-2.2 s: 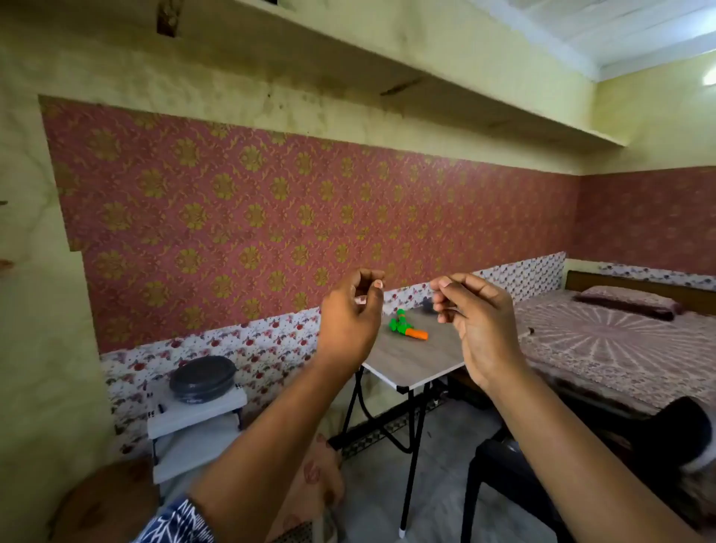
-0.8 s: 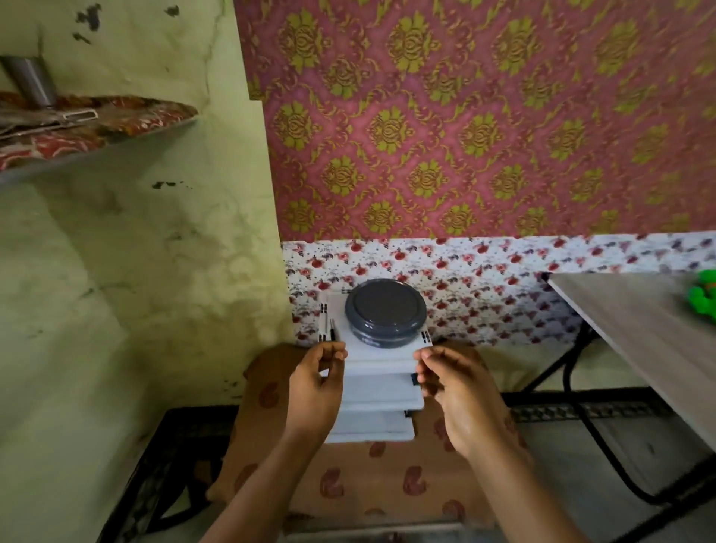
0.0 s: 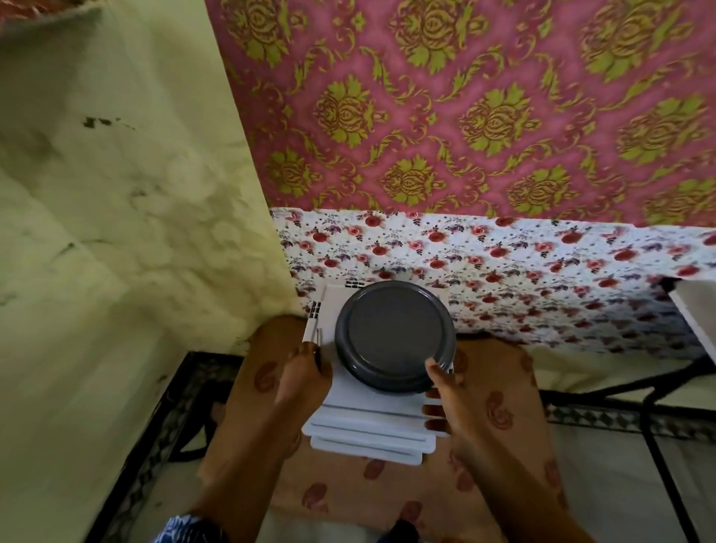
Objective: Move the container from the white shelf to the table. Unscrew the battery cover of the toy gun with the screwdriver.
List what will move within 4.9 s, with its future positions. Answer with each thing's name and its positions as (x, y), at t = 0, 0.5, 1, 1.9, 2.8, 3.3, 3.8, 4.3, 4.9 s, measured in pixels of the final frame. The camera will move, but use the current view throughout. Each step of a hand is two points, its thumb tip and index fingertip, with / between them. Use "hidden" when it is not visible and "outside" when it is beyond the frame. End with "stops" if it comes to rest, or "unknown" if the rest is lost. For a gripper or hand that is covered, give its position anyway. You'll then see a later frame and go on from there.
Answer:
large dark round lidded container: (395, 335) (398, 339) (445, 362) outside outside outside outside outside outside
small black-handled screwdriver: (319, 349) (326, 355) (333, 361) outside outside outside outside outside outside
left hand: (323, 358)/(319, 358) (321, 359)/(318, 346) (343, 374)/(345, 361) outside outside outside outside outside outside
right hand: (426, 356)/(426, 374) (425, 368)/(427, 369) (478, 403)/(482, 414) unknown

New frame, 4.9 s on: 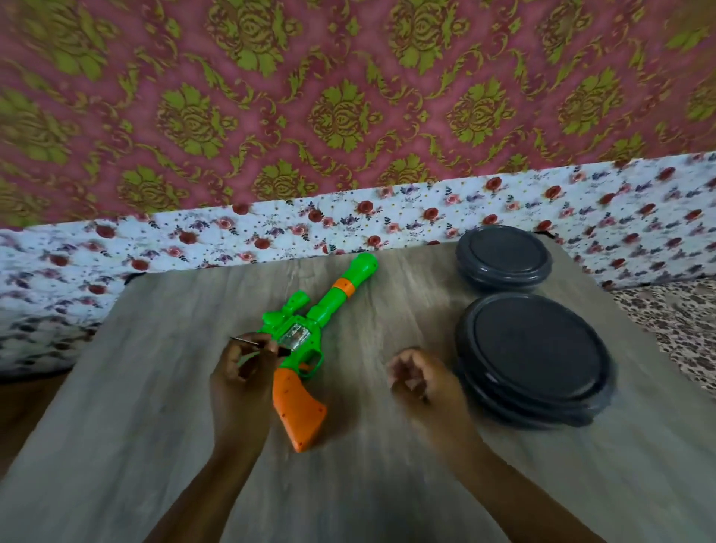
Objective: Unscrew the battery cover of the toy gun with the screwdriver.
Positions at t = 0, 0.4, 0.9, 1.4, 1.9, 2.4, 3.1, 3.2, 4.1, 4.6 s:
small black-handled screwdriver: (260, 346) (229, 348) (276, 392) (320, 417) (373, 356) (362, 367) (333, 410) (325, 425) (319, 434) (312, 436)
green and orange toy gun: (299, 336) (299, 336) (299, 336) (299, 336) (297, 338) (294, 336) (291, 330) (288, 333) (295, 321) (297, 325)
left hand: (271, 343)/(270, 342) (275, 384)/(249, 364) (287, 388)/(278, 396) (331, 416)/(324, 422) (302, 377)/(274, 380) (299, 385)/(292, 398) (242, 384)/(281, 354) (245, 393)/(290, 365) (245, 374)/(297, 353) (249, 389)/(293, 350)
right hand: (390, 383)/(384, 370) (343, 381)/(340, 387) (355, 364)/(346, 382) (332, 398)/(328, 433) (385, 354)/(371, 368) (374, 364)/(363, 376) (338, 408)/(330, 414) (334, 430)/(323, 424) (327, 443)/(318, 424) (320, 438)/(311, 436)

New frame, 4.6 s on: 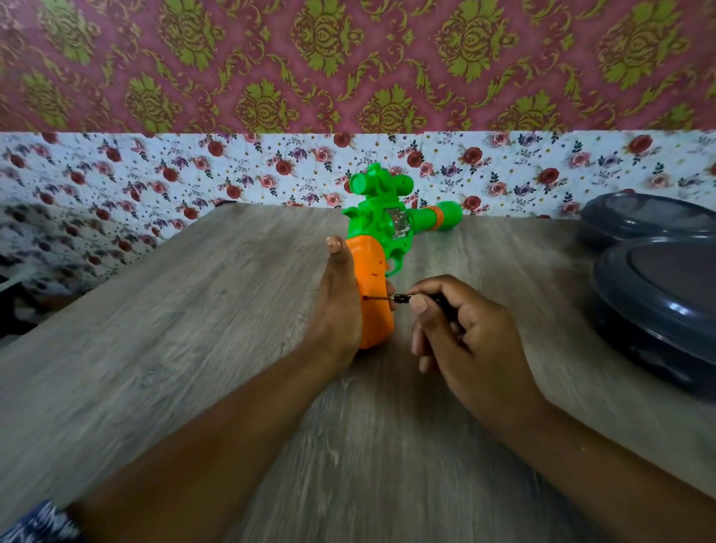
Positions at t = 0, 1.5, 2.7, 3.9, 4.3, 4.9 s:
small black-handled screwdriver: (403, 298) (426, 309) (412, 312) (420, 314) stops
orange battery cover: (378, 297) hidden (384, 302) (386, 300) (387, 298) (390, 307)
left hand: (332, 233)/(375, 251) (379, 254)/(380, 248) (366, 259)/(373, 266) (348, 249)/(393, 272) (354, 245)/(381, 258) (366, 249)/(389, 265)
right hand: (415, 294)/(399, 305) (428, 283)/(430, 316) (405, 310)/(413, 321) (429, 282)/(421, 337) (406, 298)/(420, 309) (422, 293)/(423, 340)

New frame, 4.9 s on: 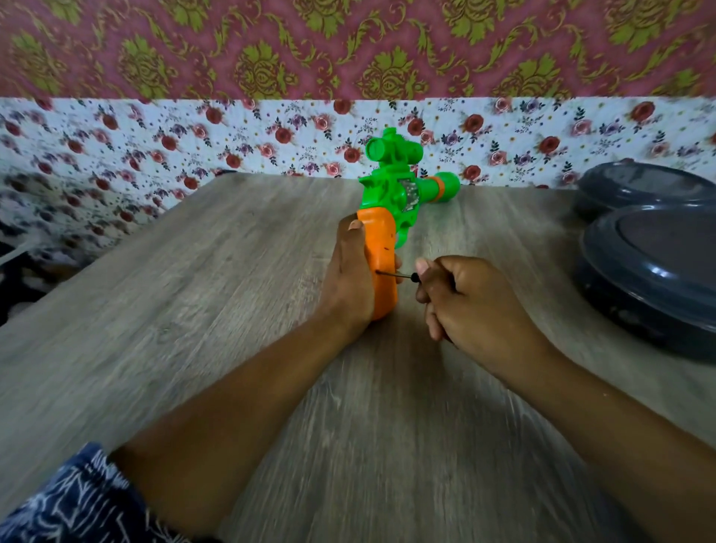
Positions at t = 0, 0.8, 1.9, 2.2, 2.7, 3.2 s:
left hand: (365, 215)/(387, 233) (350, 219)/(371, 225) (366, 219)/(389, 226) (365, 217)/(387, 223) unknown
right hand: (418, 258)/(418, 301) (422, 252)/(419, 288) (410, 266)/(417, 286) (413, 254)/(414, 264) (412, 270)/(421, 271) (410, 260)/(422, 288)

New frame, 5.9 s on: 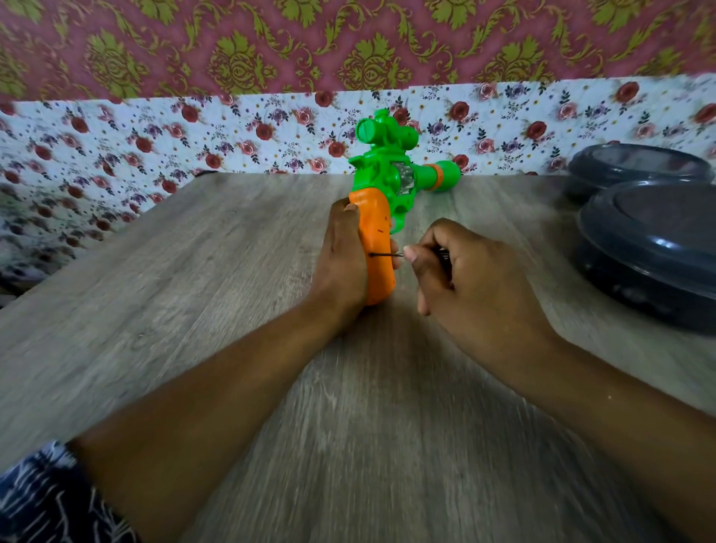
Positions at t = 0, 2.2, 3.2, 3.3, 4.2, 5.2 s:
small black-handled screwdriver: (405, 254) (336, 430) (411, 359) stops
tiny dark screw: (370, 255) (367, 250) (379, 255) (378, 254) (380, 255) (436, 292)
right hand: (403, 244)/(416, 269) (358, 396)/(340, 389) (384, 257)/(377, 254) (385, 257)/(375, 255) (380, 253)/(376, 251) (434, 296)/(427, 292)

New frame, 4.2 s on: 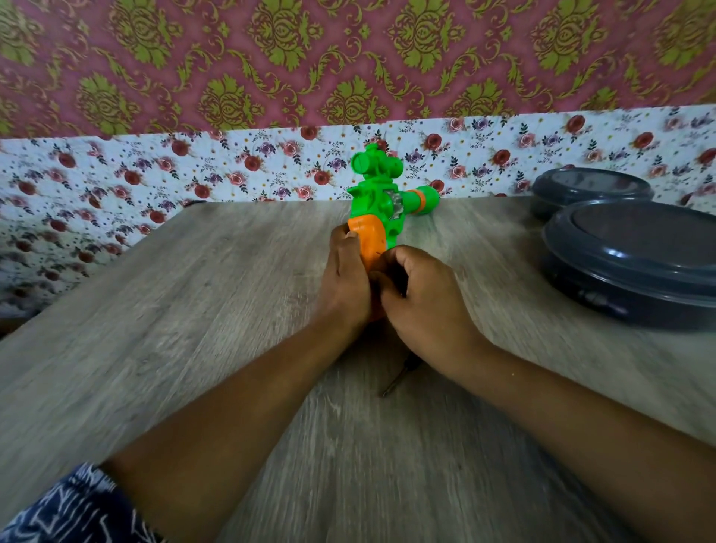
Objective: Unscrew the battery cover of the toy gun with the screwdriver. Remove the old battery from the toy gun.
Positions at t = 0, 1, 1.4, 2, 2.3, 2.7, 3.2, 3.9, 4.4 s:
small black-handled screwdriver: (404, 372) (404, 372) (438, 365) (453, 364) stops
green and orange toy gun: (378, 209) (363, 214) (363, 213) (360, 212) (365, 210) (368, 209) (363, 209) (361, 210) (357, 211)
orange battery cover: hidden hidden hidden (372, 279) (366, 268) (377, 268) (422, 233) (458, 291) (452, 290)
tiny dark screw: (371, 273) (425, 305) hidden hidden hidden hidden (451, 317) (451, 317) hidden
left hand: (355, 223)/(367, 235) (379, 256)/(363, 236) (400, 250)/(359, 232) (373, 248)/(363, 243) (331, 219)/(372, 230) (341, 200)/(382, 231) (335, 202)/(379, 232) (339, 219)/(361, 230) (331, 220)/(356, 233)
right hand: (372, 271)/(369, 270) (423, 307)/(417, 304) (435, 363)/(432, 360) (375, 301)/(378, 286) (358, 278)/(368, 282) (355, 280)/(371, 291) (413, 260)/(424, 248) (458, 309)/(469, 287) (469, 365)/(465, 348)

